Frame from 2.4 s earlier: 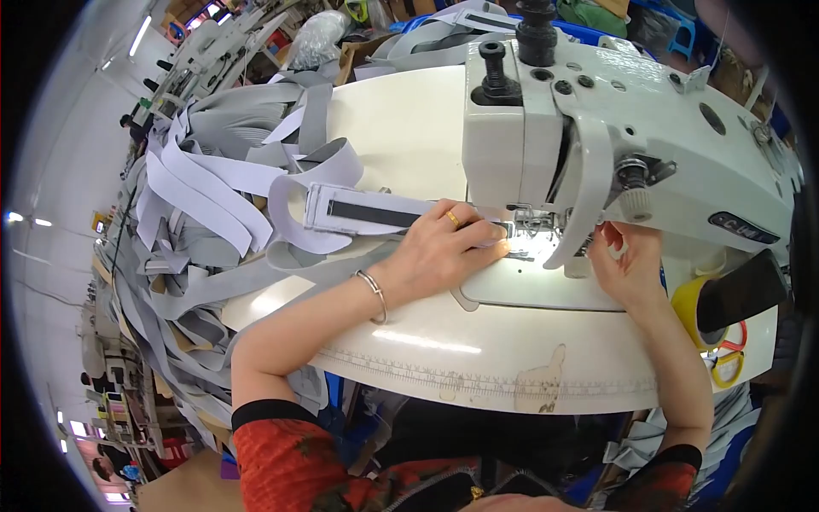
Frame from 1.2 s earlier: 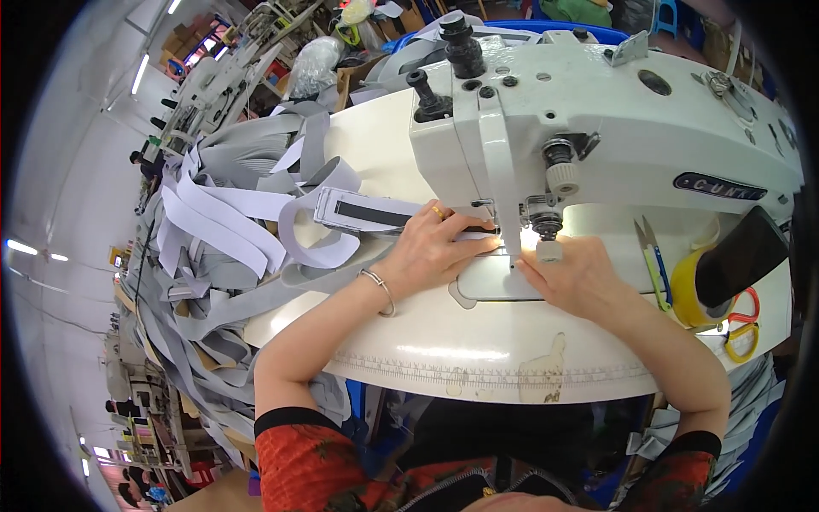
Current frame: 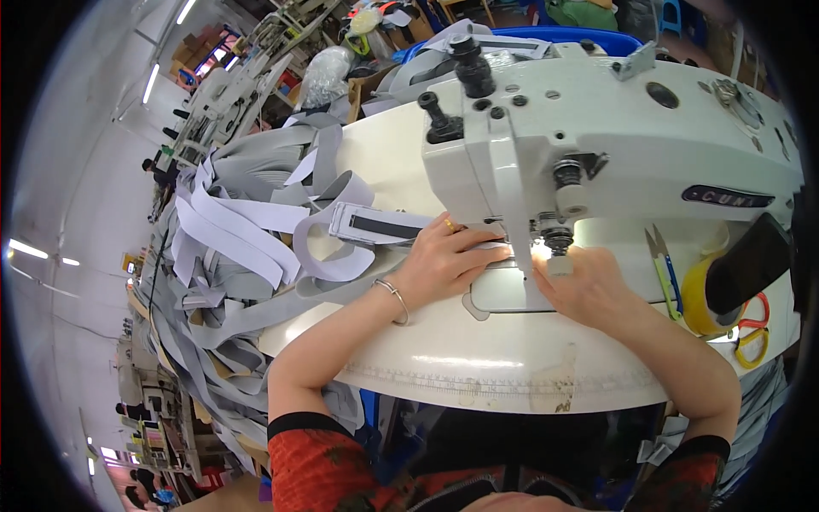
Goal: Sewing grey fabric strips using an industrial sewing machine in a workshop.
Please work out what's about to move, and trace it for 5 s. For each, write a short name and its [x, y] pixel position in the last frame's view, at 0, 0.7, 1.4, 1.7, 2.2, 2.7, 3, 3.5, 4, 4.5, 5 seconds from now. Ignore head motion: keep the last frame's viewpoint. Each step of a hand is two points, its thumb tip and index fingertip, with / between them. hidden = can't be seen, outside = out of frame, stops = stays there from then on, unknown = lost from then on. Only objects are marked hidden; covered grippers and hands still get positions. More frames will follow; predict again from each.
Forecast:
grey and lavender strap assembly with dark zipper slot: [377, 227] [379, 224] [396, 214] [407, 207] [319, 90] [416, 75] stops
long grey fabric strip: [339, 291] [339, 291] [339, 291] [339, 291] [339, 291] [279, 359] [296, 347] [358, 316] [494, 322] [496, 326] [375, 352]
grey zipper panel: hidden hidden hidden hidden hidden hidden hidden hidden hidden [692, 445] [644, 419]
left hand: [482, 263]/[501, 252] [481, 254]/[499, 245] [499, 243]/[509, 233] [491, 230]/[507, 205] outside [403, 245]/[401, 223] [462, 315]/[472, 303] [485, 304]/[491, 296] [454, 295]/[466, 286] [447, 332]/[469, 326] [542, 436]/[566, 398]
right hand: [541, 281]/[554, 275] [544, 283]/[561, 278] [551, 271]/[546, 260] [561, 262]/[552, 255] [565, 263]/[556, 250] [569, 253]/[557, 240] [553, 268]/[537, 252] [530, 380]/[517, 362] [691, 422]/[698, 410] [691, 463]/[692, 456] [663, 416]/[665, 408]

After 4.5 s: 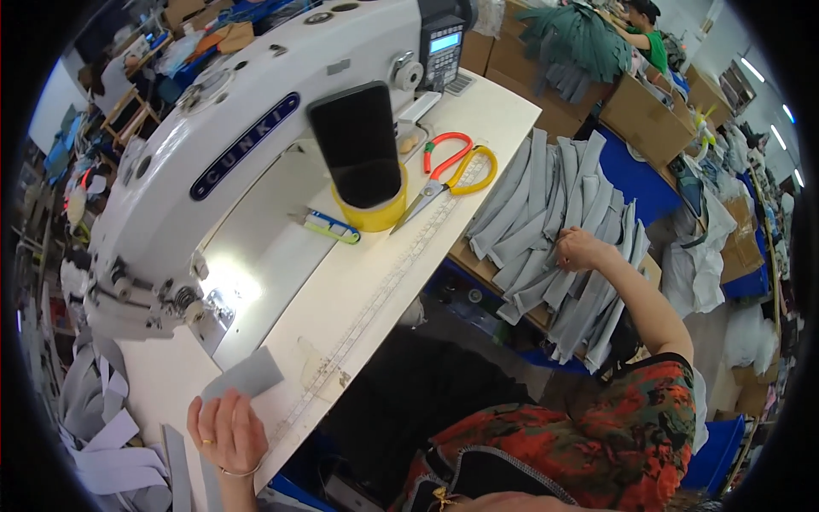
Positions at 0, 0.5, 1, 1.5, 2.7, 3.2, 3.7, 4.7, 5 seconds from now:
long grey fabric strip: [243, 380] [202, 461] [202, 461] [217, 510] [194, 475] [193, 477] [210, 482] [211, 469] outside
grey zipper panel: [553, 262] [396, 327] outside [200, 437] [186, 399] [186, 399] [193, 402] [193, 398] [174, 430]
lavender-backed fabric strip with zipper slot: [117, 464] [117, 464] [117, 464] [117, 464] [117, 464] [117, 464] [117, 464] hidden [110, 442]
left hand: [236, 411]/[238, 395] [351, 414]/[321, 378] outside/[153, 494] [240, 387]/[219, 356] [244, 362]/[233, 327] [237, 347]/[230, 325] [241, 338]/[230, 320] [109, 477]/[101, 478] [165, 402]/[153, 389]
right hand: [571, 269]/[564, 265] [404, 310]/[403, 303] [252, 465]/[244, 458] [285, 356]/[285, 349] [267, 346]/[282, 333] [270, 331]/[265, 324] [273, 332]/[249, 328] [267, 318]/[246, 315] [268, 319]/[245, 317]

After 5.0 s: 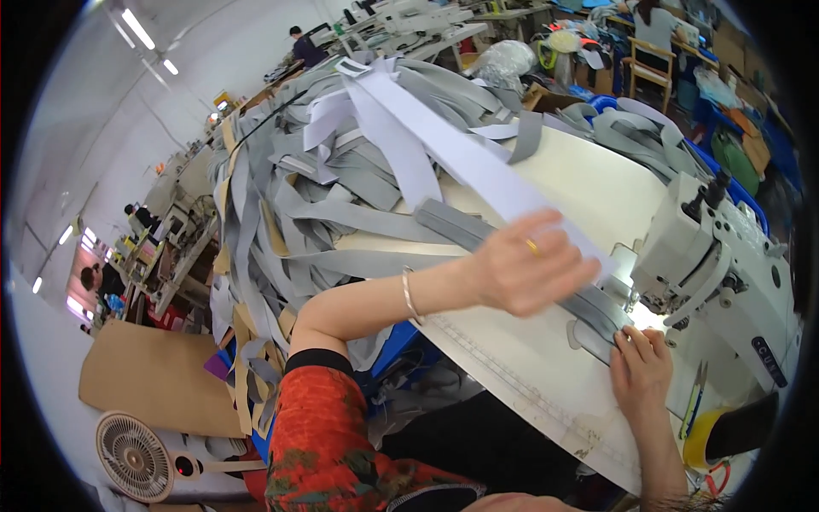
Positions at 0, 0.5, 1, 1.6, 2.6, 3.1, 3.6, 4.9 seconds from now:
long grey fabric strip: [377, 264] [470, 260] [480, 267] [476, 264] [462, 257] [465, 255] [477, 260] [464, 257]
grey zipper panel: [480, 234] [519, 268] [525, 270] [523, 271] [509, 262] [518, 264] [527, 267] [529, 250]
lavender-backed fabric strip with zipper slot: [467, 160] [496, 203] [500, 212] [498, 213] [481, 209] [485, 210] [490, 213] [496, 198]
left hand: [559, 267]/[582, 261] [592, 341]/[614, 331] [587, 328]/[617, 325] [594, 329]/[613, 323] [604, 311]/[595, 303] [611, 301]/[604, 295] [604, 315]/[611, 307] [596, 307]/[612, 309]
right hand: [618, 355]/[622, 335] [606, 360]/[615, 352] [605, 359]/[614, 362] [605, 359]/[614, 358] [615, 353]/[620, 346] [620, 348]/[624, 332] [619, 351]/[625, 332] [671, 338]/[678, 329]

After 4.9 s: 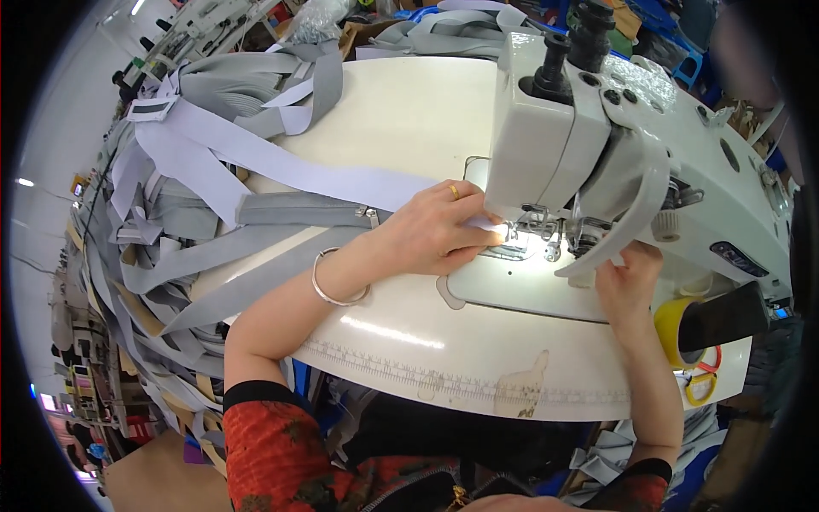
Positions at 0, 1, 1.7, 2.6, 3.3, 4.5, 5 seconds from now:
long grey fabric strip: [266, 278] [266, 278] [265, 276] [266, 275] [267, 271] [253, 282] [352, 208]
grey zipper panel: [358, 215] [360, 219] [358, 223] [356, 224] [357, 223] [344, 209] [278, 211]
lavender-backed fabric strip with zipper slot: [301, 173] [302, 178] [302, 176] [308, 180] [305, 175] [256, 192] [238, 189]
left hand: [472, 243]/[493, 239] [489, 246]/[490, 239] [489, 243]/[488, 233] [468, 260]/[491, 249] [473, 250]/[489, 245] [457, 183]/[454, 176] [408, 139]/[427, 155]
right hand: [586, 245]/[590, 232] [529, 280]/[524, 269] [532, 283]/[541, 271] [532, 283]/[516, 259] [543, 275]/[527, 257] [547, 261]/[542, 248] [550, 253]/[539, 238]

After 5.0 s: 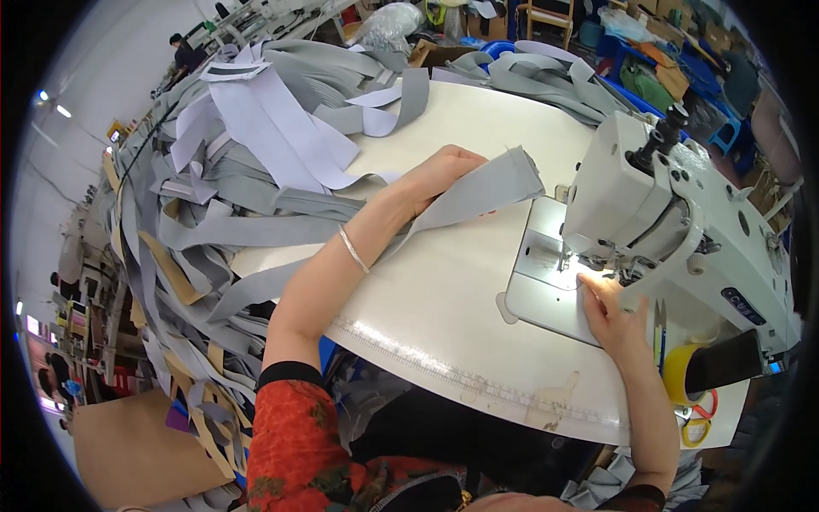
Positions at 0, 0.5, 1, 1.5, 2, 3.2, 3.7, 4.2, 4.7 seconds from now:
long grey fabric strip: [429, 218] [397, 229] [370, 240] [469, 254] [448, 251] [449, 267] [423, 257] [386, 223] [389, 230]
grey zipper panel: [339, 205] [432, 189] [432, 189] [432, 189] [432, 189] [432, 189] [423, 161] [491, 233] [407, 219]
lavender-backed fabric strip with zipper slot: [335, 173] [371, 182] stops
left hand: [489, 168]/[500, 186] [499, 118]/[505, 115] [346, 276]/[335, 276] [442, 213]/[439, 226] [460, 298]/[476, 274] [407, 227]/[426, 200] [303, 201]/[307, 180] [471, 289]/[474, 282] [492, 288]/[511, 278]
right hand: [587, 291]/[581, 277] [583, 291]/[581, 277] [590, 292]/[583, 279] [471, 357]/[455, 342] [536, 377]/[527, 349] [543, 349]/[529, 319] [563, 370]/[558, 348] [549, 370]/[552, 343] [541, 340]/[549, 311]

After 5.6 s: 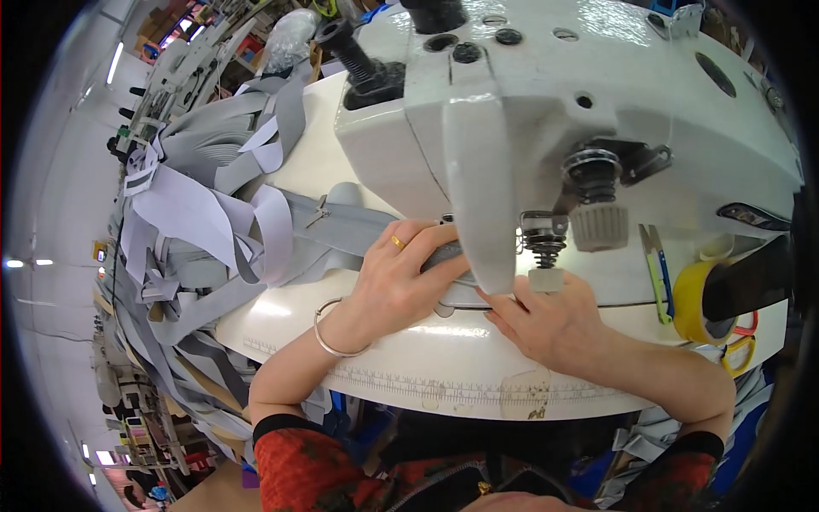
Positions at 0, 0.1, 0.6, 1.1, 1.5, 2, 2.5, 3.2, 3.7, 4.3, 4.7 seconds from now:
long grey fabric strip: [320, 260] [321, 262] [326, 266] [328, 266] [333, 266] [338, 265] [347, 262] [365, 254] [349, 264] [334, 262] [348, 260]
grey zipper panel: [348, 230] [350, 232] [356, 236] [363, 238] [363, 235] [361, 230] [363, 229] [390, 225] stops
lavender-backed fabric strip with zipper slot: [269, 224] [269, 224] [269, 224] [269, 224] [269, 224] [269, 224] [269, 224] [277, 204] [214, 206] [261, 246] [295, 209]
left hand: [443, 277]/[470, 257] [441, 277]/[473, 255] [452, 285]/[484, 264] [455, 287]/[488, 267] [467, 270]/[501, 250] [464, 269]/[485, 251] [469, 273]/[481, 255] [163, 192]/[160, 188] [99, 190]/[103, 193] [197, 226]/[207, 222] [296, 181]/[286, 172]
right hand: [495, 314]/[504, 303] [497, 314]/[506, 304] [501, 311]/[509, 308] [502, 308]/[508, 301] [506, 294]/[509, 290] [526, 283]/[514, 257] [535, 270]/[519, 246] [537, 267]/[522, 245] [531, 261]/[517, 244] stops

